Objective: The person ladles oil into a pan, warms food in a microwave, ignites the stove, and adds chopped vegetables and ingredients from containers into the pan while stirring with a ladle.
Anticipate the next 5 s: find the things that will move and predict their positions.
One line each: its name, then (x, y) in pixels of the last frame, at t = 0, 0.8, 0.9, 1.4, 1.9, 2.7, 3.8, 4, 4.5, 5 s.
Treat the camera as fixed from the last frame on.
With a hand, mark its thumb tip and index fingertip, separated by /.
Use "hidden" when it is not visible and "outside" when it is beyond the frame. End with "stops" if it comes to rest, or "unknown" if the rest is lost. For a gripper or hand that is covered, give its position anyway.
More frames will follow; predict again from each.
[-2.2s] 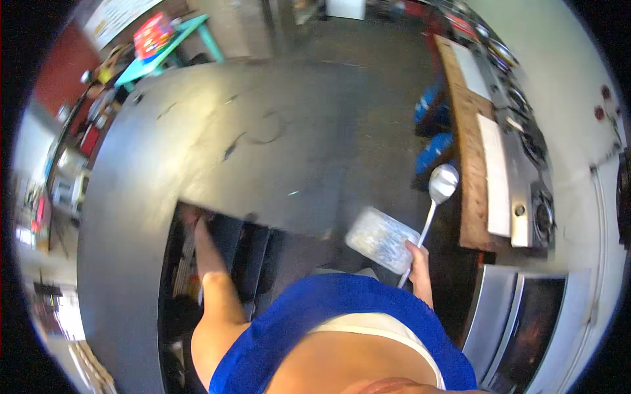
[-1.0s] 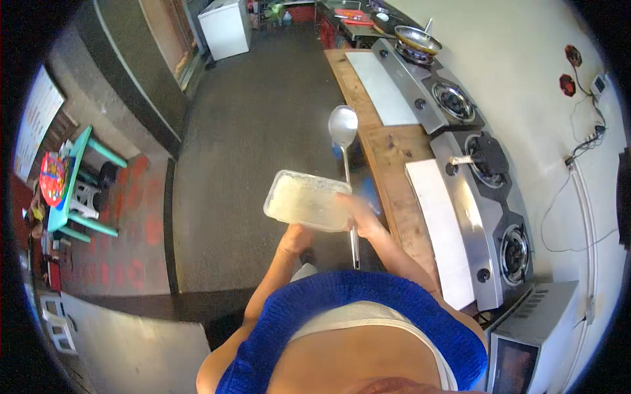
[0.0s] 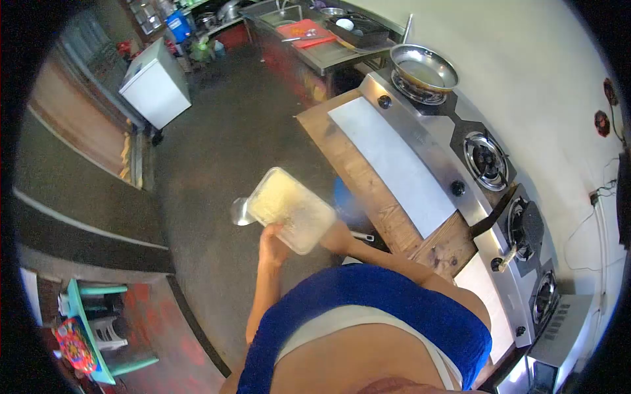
long metal ladle: (243, 211) (237, 121) (235, 115) (236, 104) stops
clear plastic container of noodles: (291, 211) (213, 115) (212, 109) (216, 98) (217, 96) (215, 98) stops
clear plastic lid: (291, 209) (213, 114) (212, 108) (217, 97) (217, 95) (216, 97) stops
left hand: (280, 225)/(285, 208) (205, 115)/(211, 113) (204, 109)/(210, 108) (207, 97)/(214, 96) (208, 95)/(215, 94) (206, 97)/(213, 96) (206, 100)/(213, 100) stops
right hand: (313, 227)/(309, 215) (377, 94)/(378, 89) (375, 93)/(376, 88) (373, 91)/(373, 88) (373, 92)/(376, 89) (373, 93)/(380, 90) (373, 93)/(379, 93) stops

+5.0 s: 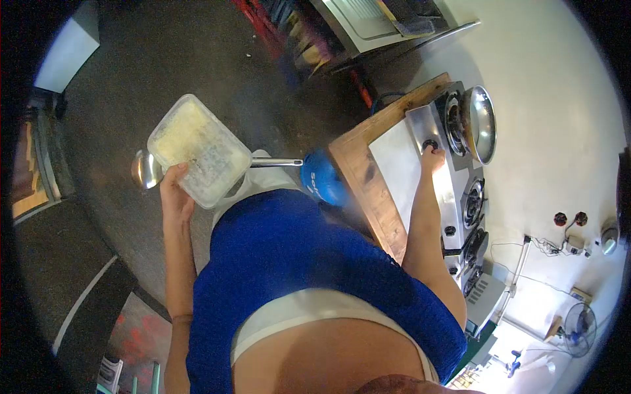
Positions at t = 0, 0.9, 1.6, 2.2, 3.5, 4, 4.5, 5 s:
long metal ladle: (254, 162) (263, 70) outside outside outside outside (413, 31) (399, 26)
clear plastic container of noodles: (199, 152) (212, 61) (350, 0) outside outside outside outside outside
clear plastic lid: (199, 150) (211, 76) (343, 16) (355, 2) (364, 3) (385, 7) (373, 34) (373, 34)
left hand: (183, 162)/(189, 146) (196, 55)/(206, 56) outside outside outside outside outside outside
right hand: (431, 144)/(434, 149) (430, 139)/(440, 146) (336, 19)/(351, 17) outside outside outside (392, 28)/(389, 30) (383, 26)/(379, 34)

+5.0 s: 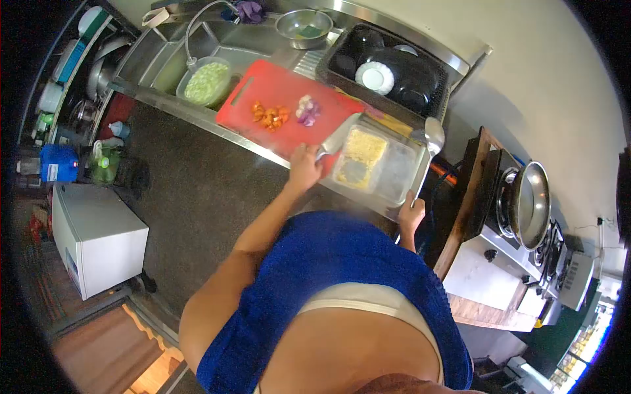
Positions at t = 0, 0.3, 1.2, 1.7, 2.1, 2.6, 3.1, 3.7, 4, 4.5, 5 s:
long metal ladle: (425, 171) (425, 168) (425, 169) (425, 163) (418, 146) (425, 143) (540, 224) (539, 242) (544, 250) (564, 239) (553, 238)
steel kitchen knife: (333, 142) (330, 163) (334, 126) stops
red cutting board: (288, 115) (288, 115) (269, 117) (243, 134) (209, 142) (220, 104) (440, 95) (527, 160) (532, 160) (532, 171) (516, 171)
chopped onion and garlic: (308, 111) (308, 111) (288, 110) (256, 114) (214, 118) (228, 74) (489, 89) (561, 182) (566, 182) (568, 205) (556, 213)
chopped tomatoes: (270, 115) (270, 115) (250, 122) (231, 143) (198, 152) (205, 121) (441, 96) (541, 181) (546, 184) (545, 194) (532, 194)
left hand: (320, 157)/(318, 143) (319, 147)/(317, 139) (209, 108)/(207, 108) (186, 157)/(185, 146) (162, 178)/(158, 173) (165, 152)/(161, 141) (377, 85)/(381, 70) (531, 172)/(532, 163) (537, 181)/(540, 160) (533, 188)/(540, 178) (521, 185)/(528, 174)
right hand: (410, 190)/(410, 199) (408, 190)/(408, 197) (409, 189)/(407, 196) (409, 183)/(410, 187) (403, 173)/(401, 175) (407, 186)/(409, 179) (508, 263)/(522, 251) (530, 275)/(542, 260) (537, 277)/(545, 264) (558, 258)/(563, 249) (549, 259)/(551, 251)

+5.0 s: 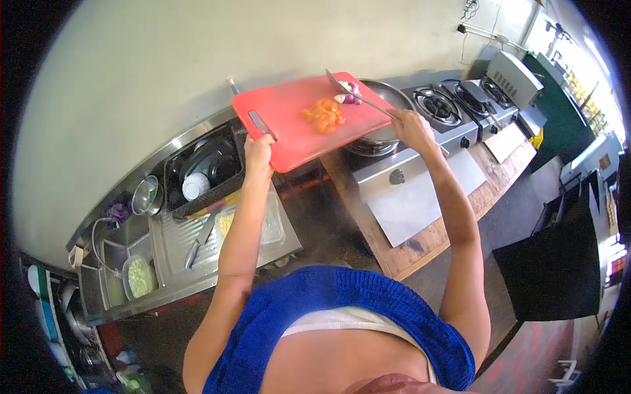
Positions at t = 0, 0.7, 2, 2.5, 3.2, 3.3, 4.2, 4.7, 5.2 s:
long metal ladle: (375, 105) (355, 114) (368, 111) (340, 151) (404, 128) (401, 129) (412, 122) (337, 143) (387, 126)
red cutting board: (311, 119) (296, 122) (294, 121) (303, 110) (279, 116) (278, 116) (279, 114) (290, 107) (302, 104)
chopped onion and garlic: (349, 94) (358, 102) (371, 126) (371, 126) (374, 121) (372, 118) (372, 125) stops
chopped tomatoes: (323, 115) (307, 121) (312, 117) (325, 105) (300, 108) (297, 108) (300, 106) (310, 102) (341, 96)
left hand: (273, 136)/(268, 125) (254, 141)/(247, 132) (259, 141)/(252, 130) (276, 124)/(264, 109) (251, 136)/(240, 131) (250, 136)/(238, 131) (251, 136)/(239, 131) (268, 122)/(255, 110) (281, 116)/(272, 106)
right hand: (396, 118)/(391, 111) (385, 132)/(380, 120) (396, 138)/(395, 127) (383, 172)/(379, 159) (415, 133)/(420, 134) (413, 134)/(418, 134) (428, 133)/(432, 137) (375, 157)/(374, 147) (409, 141)/(408, 137)

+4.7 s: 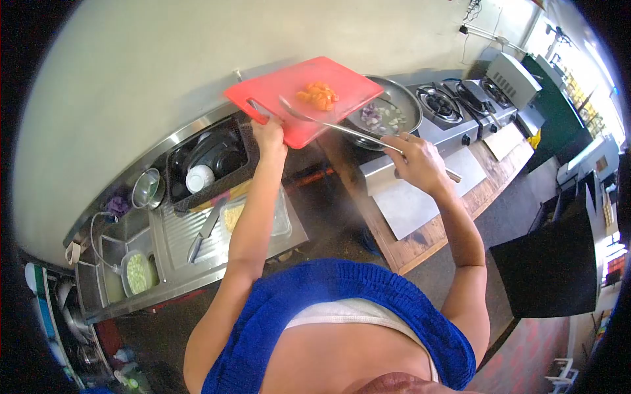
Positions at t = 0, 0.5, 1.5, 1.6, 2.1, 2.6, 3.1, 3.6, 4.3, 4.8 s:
long metal ladle: (355, 133) (398, 120) (389, 115) (399, 120) (376, 130) (384, 117) (406, 117) (374, 107) (324, 130) (336, 125)
red cutting board: (305, 98) (316, 96) (313, 104) (310, 105) (301, 105) (299, 113) (236, 136) (173, 192) (152, 279) (166, 262)
chopped tomatoes: (317, 96) (349, 91) (372, 101) (385, 104) (391, 116) stops
left hand: (282, 112)/(268, 99) (295, 106)/(287, 97) (290, 116)/(282, 109) (289, 117)/(280, 110) (278, 121)/(265, 110) (272, 130)/(260, 122) (214, 169)/(204, 162) (161, 245)/(152, 240) (159, 311)/(152, 310) (175, 294)/(172, 294)
right hand: (392, 147)/(390, 138) (419, 134)/(418, 131) (407, 132)/(407, 129) (414, 134)/(415, 133) (401, 147)/(399, 139) (402, 131)/(403, 128) (411, 136)/(414, 141) (385, 142)/(385, 131) (321, 159)/(325, 154) (321, 172)/(334, 157)

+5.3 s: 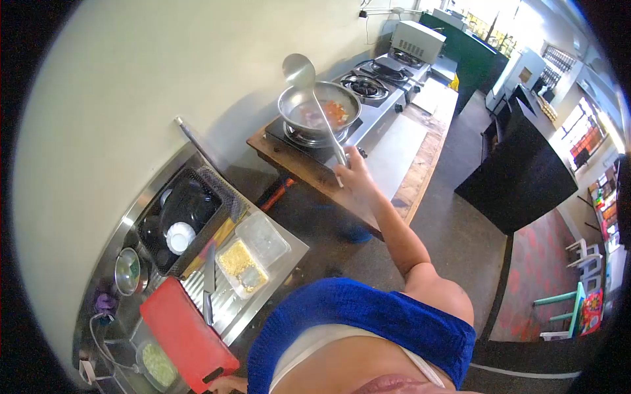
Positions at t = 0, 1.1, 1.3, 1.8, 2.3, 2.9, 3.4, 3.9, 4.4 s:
long metal ladle: (322, 114) (385, 116) (381, 114) (360, 94) (355, 107) (343, 112) (364, 97) (371, 104) (350, 96)
chopped onion and garlic: (314, 115) (310, 118) (313, 117) (308, 115) (302, 114) (304, 124) (318, 120) (315, 120) (309, 117)
chopped tomatoes: (334, 112) (330, 118) (329, 111) (327, 109) (308, 118) (314, 125) (327, 115) (323, 113) (318, 111)
left hand: (193, 359)/(189, 366) (238, 228)/(222, 217) (240, 241)/(222, 230) (232, 258)/(213, 251) (227, 265)/(207, 260) (223, 270)/(201, 265) (224, 264)/(203, 259) (220, 272)/(199, 267) (216, 270)/(196, 267)
right hand: (335, 164)/(341, 151) (415, 130)/(404, 118) (416, 118)/(401, 109) (378, 100)/(371, 96) (376, 106)/(379, 104) (366, 112)/(364, 108) (382, 101)/(379, 95) (384, 94)/(387, 92) (370, 99)/(371, 99)

